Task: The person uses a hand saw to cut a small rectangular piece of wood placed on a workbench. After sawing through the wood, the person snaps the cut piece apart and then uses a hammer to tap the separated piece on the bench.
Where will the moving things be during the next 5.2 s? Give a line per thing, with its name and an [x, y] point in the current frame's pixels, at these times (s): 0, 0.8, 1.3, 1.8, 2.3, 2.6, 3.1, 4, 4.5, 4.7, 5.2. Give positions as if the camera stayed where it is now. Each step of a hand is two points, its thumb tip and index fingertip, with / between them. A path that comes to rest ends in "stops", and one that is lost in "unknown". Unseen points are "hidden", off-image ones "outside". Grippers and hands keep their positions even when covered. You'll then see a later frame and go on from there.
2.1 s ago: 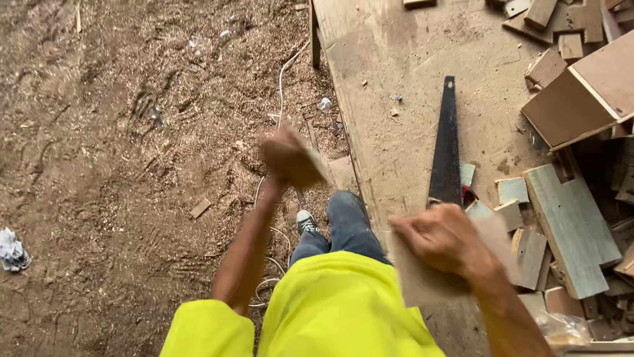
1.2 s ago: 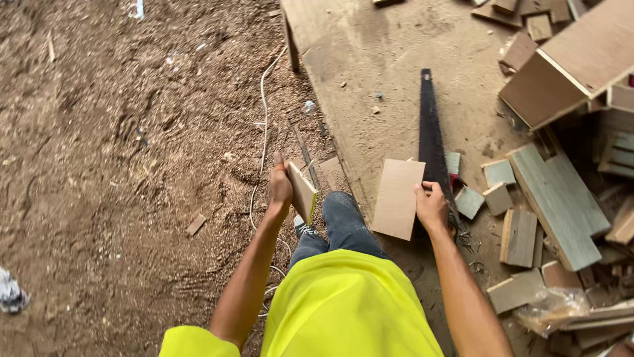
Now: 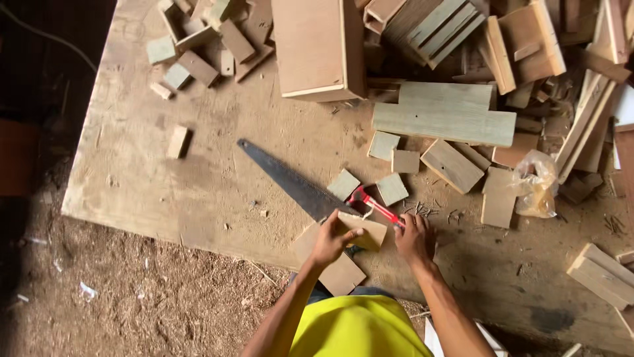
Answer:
small plywood piece with splintered edge: [363, 231] [376, 233] [392, 244] [391, 248] [387, 243] [384, 243] [383, 249] [376, 272] [380, 273] stops
red claw hammer: [386, 213] [424, 262] [457, 289] [466, 296] [473, 281] [458, 288] [459, 281] [435, 310] [437, 308] [439, 304] [449, 306]
left hand: [362, 228]/[354, 213] [378, 240]/[374, 231] [388, 250]/[388, 244] [399, 249]/[397, 248] [387, 250]/[400, 238] [380, 248]/[395, 234] [383, 250]/[385, 237] [385, 300]/[375, 250] [388, 299]/[378, 251] stops
right hand: [395, 220]/[401, 209] [406, 271]/[413, 277] [440, 301]/[446, 311] [434, 300]/[435, 307] [433, 286]/[436, 291] [424, 291]/[429, 293] [427, 289]/[426, 291] [414, 315]/[417, 320] [414, 314]/[419, 321] [416, 310]/[421, 318] [421, 309]/[425, 319]

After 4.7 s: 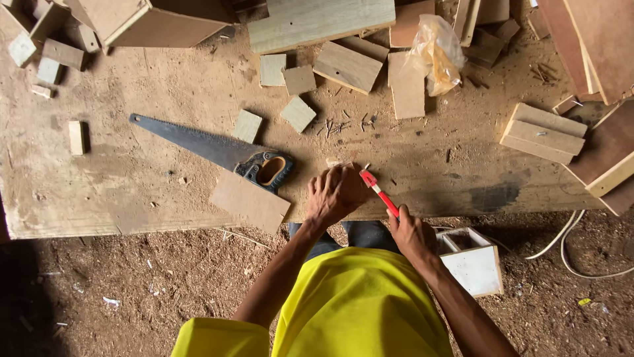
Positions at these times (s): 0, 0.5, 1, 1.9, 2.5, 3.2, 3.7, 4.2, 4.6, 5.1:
small plywood piece with splintered edge: [351, 186] [347, 189] [351, 190] [343, 189] [346, 190] [343, 202] [357, 208] [360, 213] [368, 221] [365, 192]
red claw hammer: [387, 202] [391, 202] [386, 209] [380, 204] [414, 190] [421, 198] stops
left hand: [362, 208]/[344, 170] [357, 209]/[341, 171] [358, 209]/[349, 174] [361, 203]/[350, 168] [357, 210]/[340, 167] [350, 235]/[341, 176] [364, 239]/[355, 182] [358, 249]/[362, 198] [379, 245]/[373, 195] [374, 217]/[362, 164]
right hand: [390, 215]/[400, 220] [390, 213]/[400, 220] [388, 218]/[396, 225] [387, 213]/[396, 213] [409, 202]/[414, 212] [364, 202]/[360, 194] [380, 197]/[383, 197] [383, 206]/[381, 207] [393, 211]/[394, 207] [413, 210]/[431, 207]

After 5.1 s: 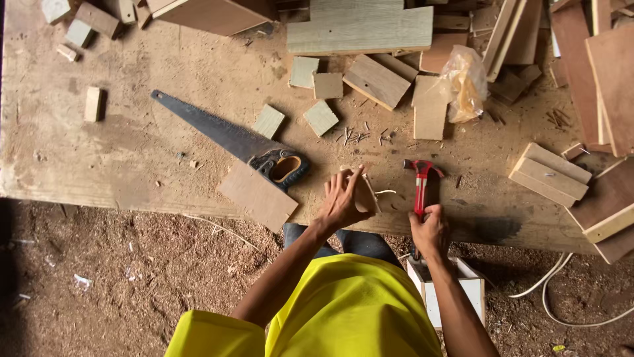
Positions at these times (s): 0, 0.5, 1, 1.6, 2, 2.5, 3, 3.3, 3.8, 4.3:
small plywood piece with splintered edge: [363, 192] [348, 169] [346, 167] [344, 178] [343, 177] [348, 167] [345, 172] stops
red claw hammer: [420, 197] [421, 179] [398, 189] [398, 187] [401, 185] [398, 181] [386, 188] [394, 176] [381, 179] [395, 172]
left hand: [371, 218]/[360, 165] [346, 176]/[342, 170] [342, 172]/[339, 171] [341, 178]/[339, 177] [341, 177]/[337, 176] [344, 175]/[341, 173] [344, 173]/[338, 173] [340, 173]/[338, 172] stops
right hand: [412, 214]/[429, 211] [410, 207]/[416, 208] [398, 206]/[404, 204] [392, 208]/[401, 209] [393, 205]/[402, 207] [395, 209]/[405, 212] [395, 205]/[399, 207] [394, 203]/[402, 206] [394, 200]/[400, 201] [399, 199]/[407, 200]

